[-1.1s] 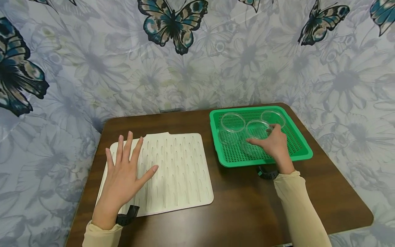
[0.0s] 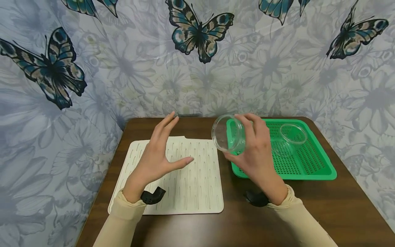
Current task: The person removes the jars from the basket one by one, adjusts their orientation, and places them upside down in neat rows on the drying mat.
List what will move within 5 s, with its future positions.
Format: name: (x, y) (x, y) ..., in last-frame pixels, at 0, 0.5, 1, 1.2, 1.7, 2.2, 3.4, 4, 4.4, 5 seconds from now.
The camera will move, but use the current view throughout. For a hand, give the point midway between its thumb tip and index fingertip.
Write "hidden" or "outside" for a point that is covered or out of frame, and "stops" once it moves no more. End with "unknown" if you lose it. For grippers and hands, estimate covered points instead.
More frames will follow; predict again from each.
clear plastic jar: (233, 134) (214, 134) (210, 134) (209, 134) (203, 138) (202, 141) (194, 141) (191, 142) (179, 144) (148, 142)
left hand: (184, 139) (198, 135) (197, 134) (196, 135) (188, 138) (187, 140) (147, 180) (139, 193) unknown
right hand: (231, 134) (199, 136) (195, 134) (196, 137) (220, 139) (221, 139) (211, 138) (204, 140) (179, 142) (140, 139)

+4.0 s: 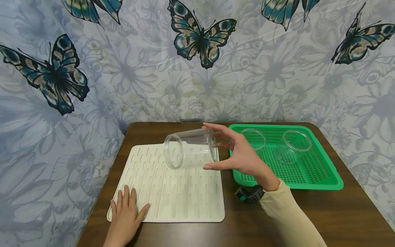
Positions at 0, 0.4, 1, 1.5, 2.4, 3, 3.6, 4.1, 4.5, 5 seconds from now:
clear plastic jar: (191, 148) (179, 149) (148, 147) (139, 150) stops
right hand: (204, 146) (179, 148) (141, 144) (129, 148) (128, 144) (138, 129) (188, 112) (245, 110) (261, 121) (257, 133)

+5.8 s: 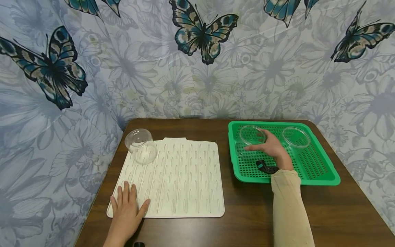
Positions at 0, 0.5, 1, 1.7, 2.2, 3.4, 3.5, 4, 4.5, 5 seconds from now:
clear plastic jar: (250, 141) (251, 140) (256, 131) (262, 122) (264, 121) (230, 125) (228, 126) (213, 134) (211, 134) (207, 138)
right hand: (254, 137) (255, 135) (258, 127) (266, 115) (266, 117) (222, 126) (218, 127) (198, 136) (192, 137) (203, 147)

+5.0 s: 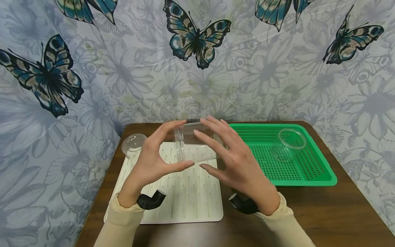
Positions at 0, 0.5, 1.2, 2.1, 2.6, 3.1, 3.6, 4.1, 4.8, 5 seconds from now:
clear plastic jar: (201, 141) (201, 152) (200, 153) (204, 147) (201, 146) (189, 144) (174, 146) (169, 150) stops
left hand: (187, 143) (186, 151) (180, 153) (149, 186) (142, 197) unknown
right hand: (198, 150) (217, 151) (215, 153) (221, 149) (217, 148) (189, 145) (168, 144) (160, 147) stops

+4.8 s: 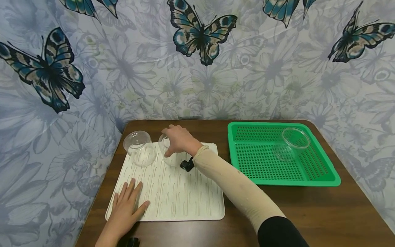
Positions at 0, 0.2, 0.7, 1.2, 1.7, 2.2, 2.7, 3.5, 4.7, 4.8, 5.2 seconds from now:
clear plastic jar: (292, 144) (292, 144) (292, 144) (292, 144) (292, 144) (292, 144) (292, 144) (294, 144) (300, 138) (301, 136) (297, 127)
right hand: (162, 144) (162, 143) (167, 126) (192, 94) (247, 94) (299, 113) (305, 128) (300, 142) (306, 130) (307, 128) (300, 123)

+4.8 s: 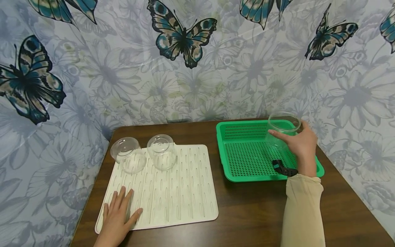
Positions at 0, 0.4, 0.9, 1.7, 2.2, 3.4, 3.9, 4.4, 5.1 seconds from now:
clear plastic jar: (283, 132) (277, 124) (256, 117) (222, 131) (200, 138) (191, 141) (188, 148) (187, 152) (203, 141)
left hand: (136, 201) (137, 195) (142, 169) (158, 144) (179, 140) (174, 144) (170, 151) (168, 153) (146, 154)
right hand: (289, 124) (281, 119) (255, 117) (207, 135) (184, 142) (184, 149) (208, 143) (205, 150) (220, 142)

